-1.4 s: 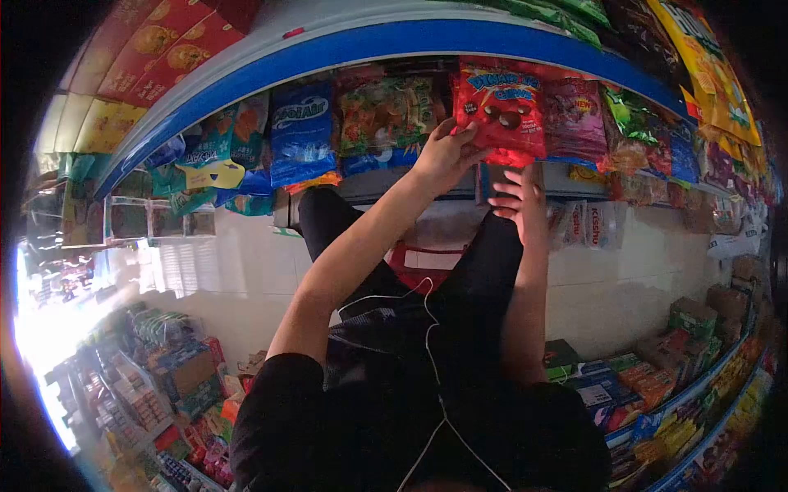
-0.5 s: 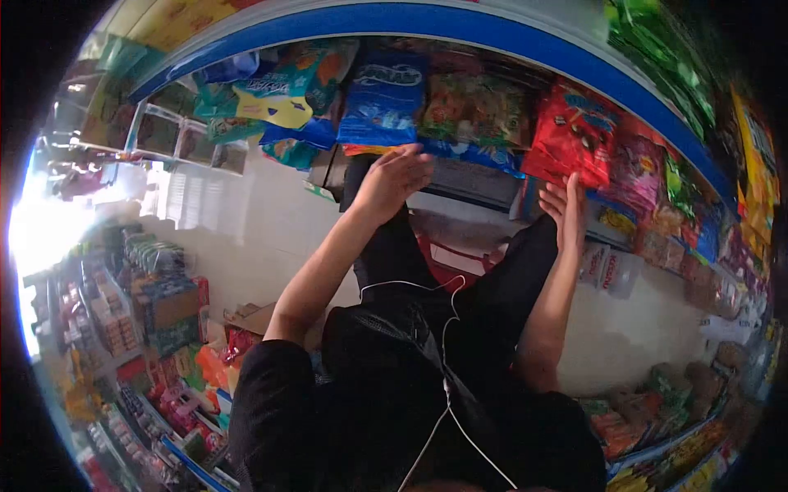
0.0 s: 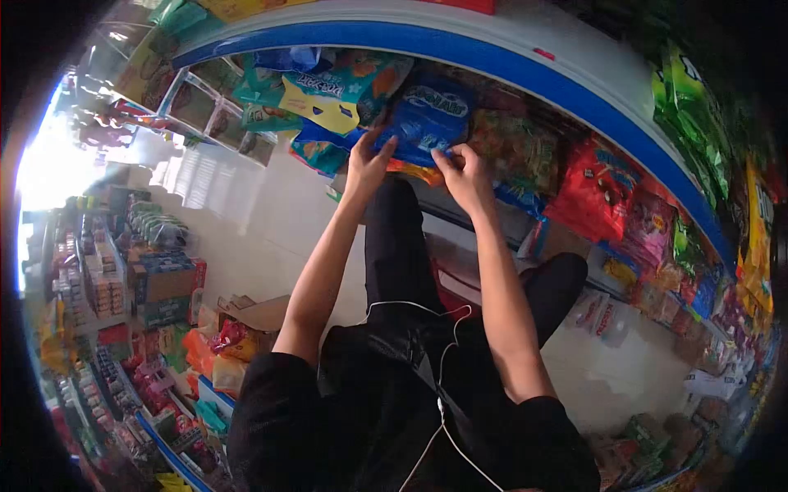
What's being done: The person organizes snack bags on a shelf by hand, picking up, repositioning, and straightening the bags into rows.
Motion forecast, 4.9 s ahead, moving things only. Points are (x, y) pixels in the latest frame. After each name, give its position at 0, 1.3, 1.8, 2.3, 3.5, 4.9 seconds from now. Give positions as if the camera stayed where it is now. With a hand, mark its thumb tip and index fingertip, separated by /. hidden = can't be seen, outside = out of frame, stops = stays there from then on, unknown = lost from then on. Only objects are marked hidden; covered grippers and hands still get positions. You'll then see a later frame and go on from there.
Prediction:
blue Cool Air candy bag: (428, 122) (607, 192) (608, 191) (608, 191) (579, 175) (432, 118)
left hand: (392, 139)/(386, 131) (581, 210)/(587, 176) (433, 218)/(433, 214) (452, 227)/(450, 224) (554, 160)/(552, 135) (587, 192)/(582, 172)
right hand: (433, 152)/(442, 159) (629, 239)/(637, 233) (557, 282)/(558, 278) (556, 268)/(557, 265) (598, 192)/(598, 188) (620, 212)/(630, 209)

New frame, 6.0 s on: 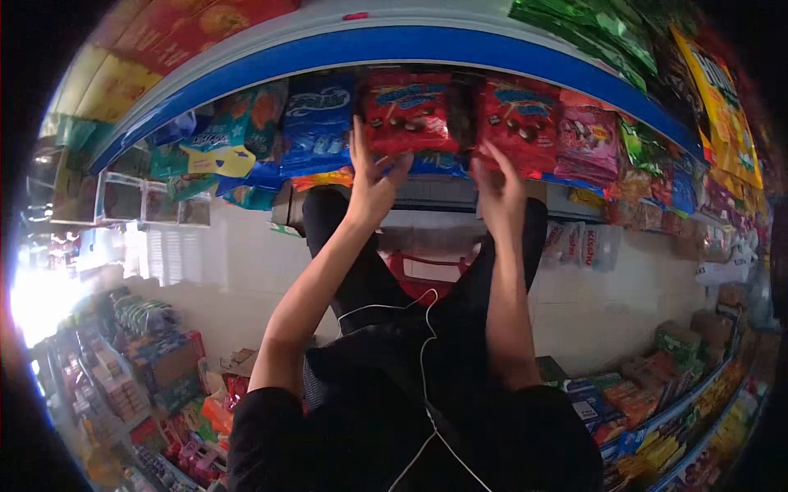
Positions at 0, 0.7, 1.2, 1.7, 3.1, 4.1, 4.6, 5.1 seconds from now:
red candy bag with blue lettering: (517, 125) (520, 123) (520, 128) (339, 114) (317, 119) stops
red candy bag with blue lettering: hidden hidden hidden (494, 133) (518, 138) (410, 112) stops
red candy bag with blue lettering: hidden hidden hidden hidden hidden (512, 131) (509, 133) (523, 164)
left hand: (410, 163)/(359, 120) (516, 150)/(493, 104) (510, 155)/(503, 111) (311, 137)/(299, 110) (486, 137)/(510, 147) (383, 139)/(398, 132) (398, 164)/(416, 163) (498, 165)/(505, 165)
right hand: (479, 162)/(488, 144) (543, 147)/(550, 138) (554, 162)/(559, 152) (376, 126)/(381, 106) (561, 176)/(552, 154) (528, 174)/(520, 171) (532, 158)/(529, 158) (542, 205)/(546, 177)

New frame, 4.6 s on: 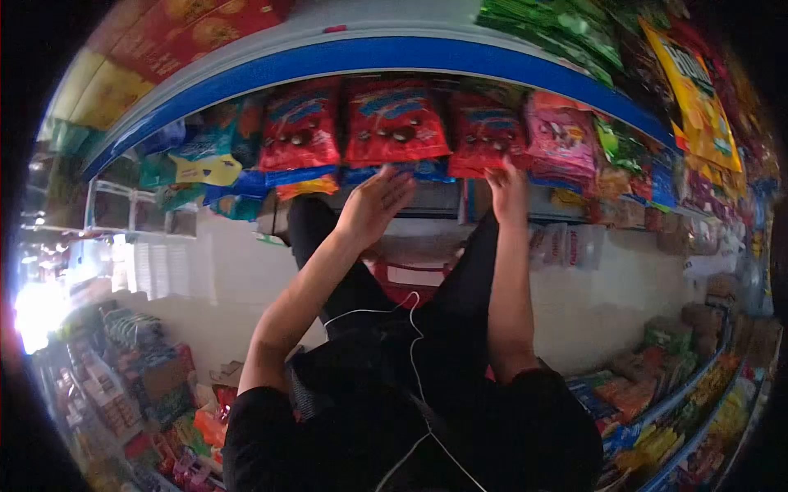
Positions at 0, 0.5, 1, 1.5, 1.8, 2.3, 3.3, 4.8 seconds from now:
red candy bag with blue lettering: (486, 137) (500, 166) (445, 122) (392, 121) stops
red candy bag with blue lettering: hidden hidden hidden (481, 140) (481, 140) (488, 165) (304, 126) (296, 126)
red candy bag with blue lettering: hidden hidden hidden hidden hidden hidden (459, 149) (481, 193)
left hand: (378, 169)/(395, 168) (474, 167)/(482, 167) (413, 133)/(417, 114) (376, 126)/(355, 91) (420, 199)/(422, 163) (467, 163)/(476, 165) (274, 138)/(273, 119) (470, 193)/(476, 186)
right hand: (509, 160)/(507, 160) (519, 204)/(523, 178) (471, 153)/(477, 136) (494, 194)/(489, 194) (493, 171)/(482, 177) (503, 199)/(498, 199) (334, 141)/(339, 114) (511, 226)/(500, 222)

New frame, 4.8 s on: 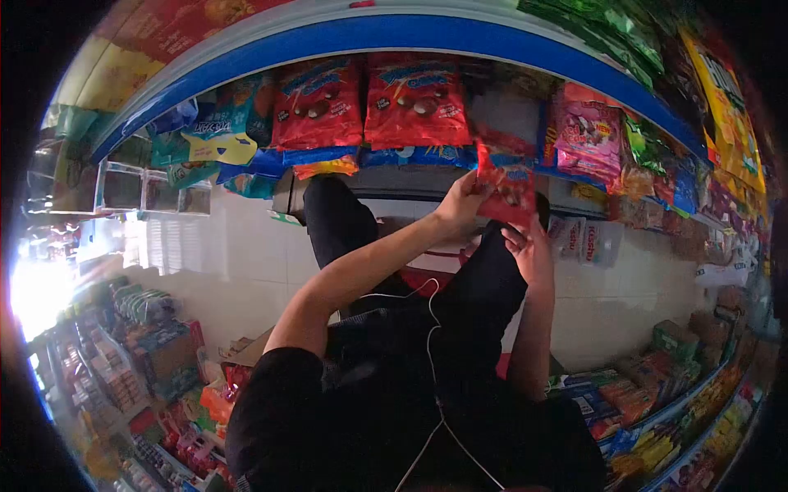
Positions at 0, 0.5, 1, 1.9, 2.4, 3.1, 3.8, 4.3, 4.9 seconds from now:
red candy bag with blue lettering: (506, 183) (452, 112) (415, 102) stops
left hand: (495, 183)/(501, 175) (424, 131)/(427, 107) (396, 108)/(381, 69) (421, 127)/(448, 91) (489, 395)/(543, 353) (537, 481)/(573, 475) (361, 227)/(367, 215) (347, 229)/(350, 220) (349, 227)/(351, 219)
right hand: (534, 219)/(522, 214) (493, 138)/(492, 122) (486, 122)/(486, 115) (477, 110)/(482, 96) (502, 210)/(516, 199) (499, 208)/(511, 198) (501, 210)/(513, 203) (498, 209)/(507, 203) (563, 428)/(366, 404)

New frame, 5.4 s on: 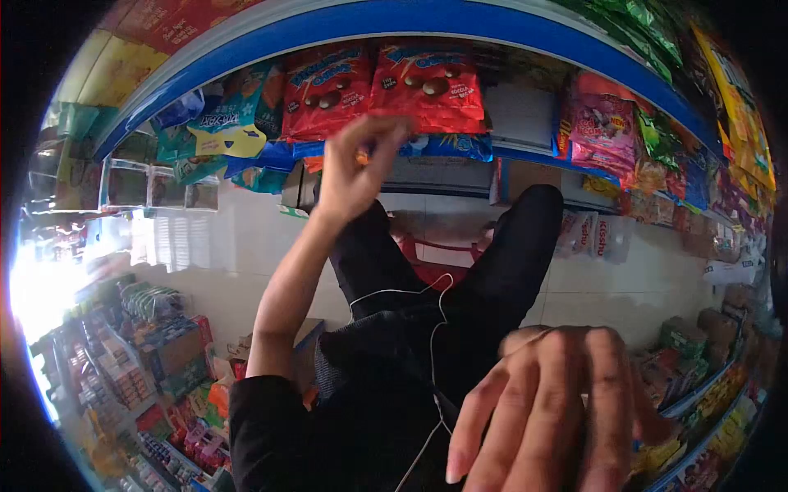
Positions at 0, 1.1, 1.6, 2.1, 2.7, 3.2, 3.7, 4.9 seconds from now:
red candy bag with blue lettering: hidden (424, 90) (424, 90) (424, 90) (424, 90) (436, 87) (524, 100) (528, 118)
red candy bag with blue lettering: (427, 89) (524, 100) (527, 121) (530, 121) (522, 122) (522, 122) hidden hidden
left hand: (399, 138)/(402, 123) (488, 111)/(485, 68) (522, 138)/(523, 116) (522, 185)/(525, 150) (289, 123)/(278, 109) (422, 101)/(391, 56) (517, 128)/(506, 80) (350, 168)/(344, 138)
right hand: (646, 465)/(586, 487) (544, 113)/(549, 100) (538, 139)/(548, 123) (541, 148)/(561, 138) (396, 111)/(412, 78) (443, 92)/(460, 74) (539, 114)/(554, 100) (527, 164)/(539, 151)

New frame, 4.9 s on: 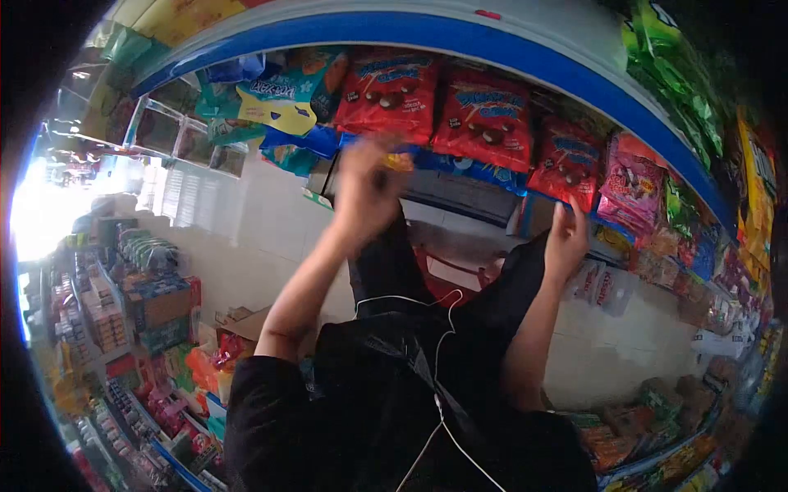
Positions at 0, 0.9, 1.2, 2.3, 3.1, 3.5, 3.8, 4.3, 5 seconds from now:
red candy bag with blue lettering: (485, 119) (485, 119) (485, 119) (485, 119) (539, 149) (593, 165) (587, 161) (577, 158) (577, 158)
red candy bag with blue lettering: (388, 96) (410, 98) (557, 148) (581, 164) (581, 164) hidden hidden hidden hidden
left hand: (401, 173)/(403, 143) (387, 105)/(379, 74) (520, 172)/(544, 130) (475, 150)/(478, 116) (501, 151)/(510, 109) (564, 170)/(574, 140) (573, 185)/(573, 144) (463, 135)/(456, 96) (384, 108)/(360, 78)
right hand: (559, 207)/(572, 198) (436, 113)/(455, 98) (576, 176)/(588, 165) (542, 152)/(551, 142) (548, 169)/(558, 158) (594, 186)/(603, 180) (598, 183)/(616, 174) (524, 178)/(532, 164) (402, 118)/(432, 99)

